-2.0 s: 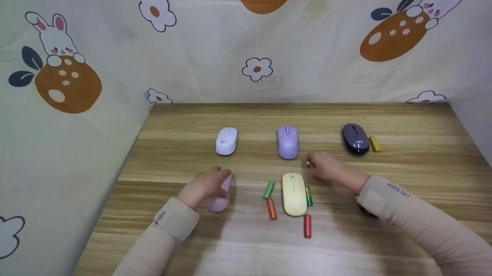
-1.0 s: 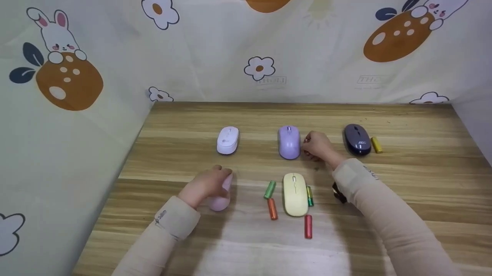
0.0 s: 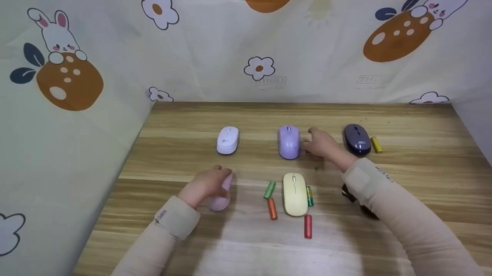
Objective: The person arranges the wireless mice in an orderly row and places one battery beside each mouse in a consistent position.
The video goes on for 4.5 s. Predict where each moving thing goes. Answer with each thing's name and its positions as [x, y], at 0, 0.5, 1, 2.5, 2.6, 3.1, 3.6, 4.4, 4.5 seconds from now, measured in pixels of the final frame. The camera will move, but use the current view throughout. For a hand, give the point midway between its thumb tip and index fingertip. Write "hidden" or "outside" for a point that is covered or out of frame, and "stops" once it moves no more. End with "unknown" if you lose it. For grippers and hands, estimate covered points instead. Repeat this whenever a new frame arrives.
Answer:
green and gold battery: [310, 195] [310, 195] [310, 195] [325, 193] [334, 188] [402, 185] [399, 198] [395, 200] [395, 200]
right hand: [303, 140] [308, 180] [306, 197] [320, 196] [329, 192] [395, 190] [391, 203] [388, 204] [387, 205]

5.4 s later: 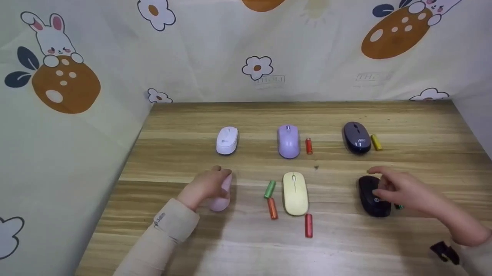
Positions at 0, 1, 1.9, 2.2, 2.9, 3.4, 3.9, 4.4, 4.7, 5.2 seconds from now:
red battery: [308, 225] [308, 224] [315, 213] [316, 202] [316, 192] stops
left hand: [225, 185] [226, 185] [226, 186] [226, 185] [226, 186] [226, 186] [226, 185] [226, 185] [226, 185] [237, 179]
right hand: [367, 186] [303, 227] [310, 218] [311, 208] [313, 198] [312, 197] [312, 194] [359, 172] [363, 184] [360, 186]

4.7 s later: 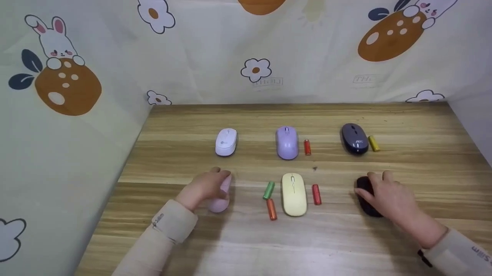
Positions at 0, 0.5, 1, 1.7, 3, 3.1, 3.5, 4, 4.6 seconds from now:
left hand: [225, 186] [237, 180] [264, 189] [263, 189] [250, 147] [250, 147] [248, 145] [247, 147] [259, 199]

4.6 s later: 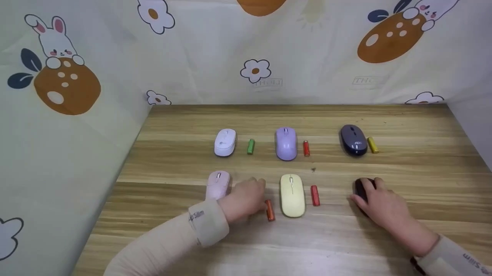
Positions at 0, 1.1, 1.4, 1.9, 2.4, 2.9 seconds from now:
left hand: [258, 199] [265, 213] [266, 214] [254, 205] [245, 198] [244, 197]

